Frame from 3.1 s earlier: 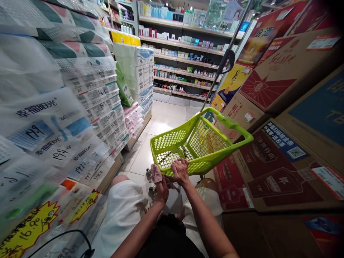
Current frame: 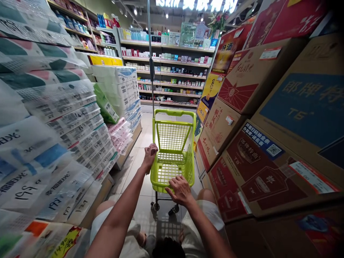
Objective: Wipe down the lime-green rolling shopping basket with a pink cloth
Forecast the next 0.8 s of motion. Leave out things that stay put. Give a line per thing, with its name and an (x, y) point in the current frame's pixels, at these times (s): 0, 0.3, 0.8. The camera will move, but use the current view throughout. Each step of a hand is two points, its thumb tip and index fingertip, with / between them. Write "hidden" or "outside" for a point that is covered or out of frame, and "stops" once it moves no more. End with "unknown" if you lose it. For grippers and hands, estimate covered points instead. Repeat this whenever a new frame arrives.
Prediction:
pink cloth: (153, 149) (156, 175) (141, 152)
left hand: (157, 149)/(157, 149) (157, 179)/(161, 175) (134, 144)/(140, 149)

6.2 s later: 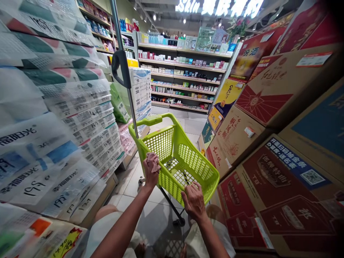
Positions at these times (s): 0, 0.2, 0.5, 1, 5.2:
pink cloth: (153, 161) (141, 153) (153, 168) (155, 171) hidden
left hand: (155, 163)/(154, 155) (143, 153)/(140, 149) (154, 167)/(153, 164) (159, 170)/(158, 165) unknown
right hand: (183, 192)/(184, 197) (186, 195)/(188, 199) (187, 198)/(188, 200) (189, 199)/(191, 200) (195, 189)/(186, 188)

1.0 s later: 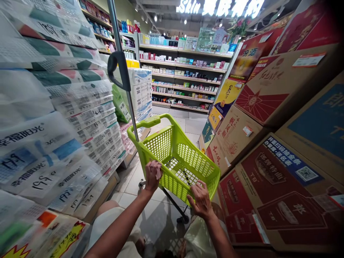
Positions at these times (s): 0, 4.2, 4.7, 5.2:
pink cloth: (155, 168) hidden (172, 203) hidden
right hand: (187, 195)/(190, 196) (193, 186)/(184, 185) (201, 186)/(188, 183) (204, 185)/(188, 182)

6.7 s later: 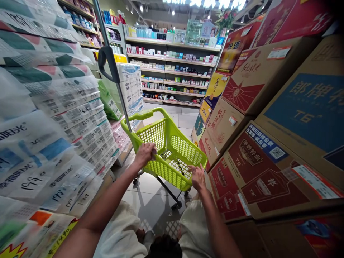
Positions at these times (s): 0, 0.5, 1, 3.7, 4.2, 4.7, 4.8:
lime-green rolling shopping basket: (166, 150) (163, 149) (157, 149) (158, 146) (160, 146) (163, 152) (164, 152)
pink cloth: (153, 152) (158, 157) (148, 156) hidden (133, 158) (125, 150) (125, 149)
left hand: (151, 151)/(156, 146) (156, 159)/(161, 154) (147, 157)/(151, 152) unknown
right hand: (193, 167)/(185, 168) (184, 163)/(180, 165) (182, 160)/(180, 164) (164, 156)/(166, 160) (165, 156)/(166, 160) (171, 159)/(173, 162) (175, 158)/(174, 162)

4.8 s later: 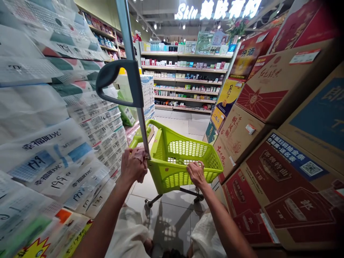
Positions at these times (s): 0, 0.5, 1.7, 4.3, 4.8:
lime-green rolling shopping basket: (176, 159) (189, 158) (197, 158) (197, 161) (197, 161)
pink cloth: (140, 154) (164, 169) (173, 174) hidden (150, 151)
left hand: (143, 159)/(146, 155) (165, 156)/(163, 160) (176, 164)/(176, 167) unknown
right hand: (187, 167)/(187, 170) (177, 153)/(171, 153) (189, 160)/(183, 166) (196, 174)/(195, 183) (193, 170)/(192, 179)

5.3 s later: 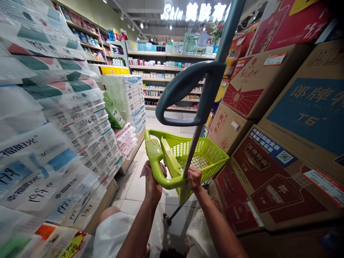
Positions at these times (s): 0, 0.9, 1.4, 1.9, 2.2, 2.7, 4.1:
lime-green rolling shopping basket: (188, 159) (182, 153) (180, 151) (179, 150) (179, 152) (181, 152) (185, 151)
pink cloth: (146, 171) (142, 151) (151, 158) (159, 164) (135, 141) (154, 140) (171, 145)
left hand: (147, 164)/(157, 168) (147, 144)/(148, 153) unknown
right hand: (188, 173)/(188, 181) (207, 163)/(202, 159) (198, 159)/(195, 167) (201, 162)/(197, 168) (204, 164)/(201, 171) (205, 164)/(202, 171) (211, 166)/(208, 174)

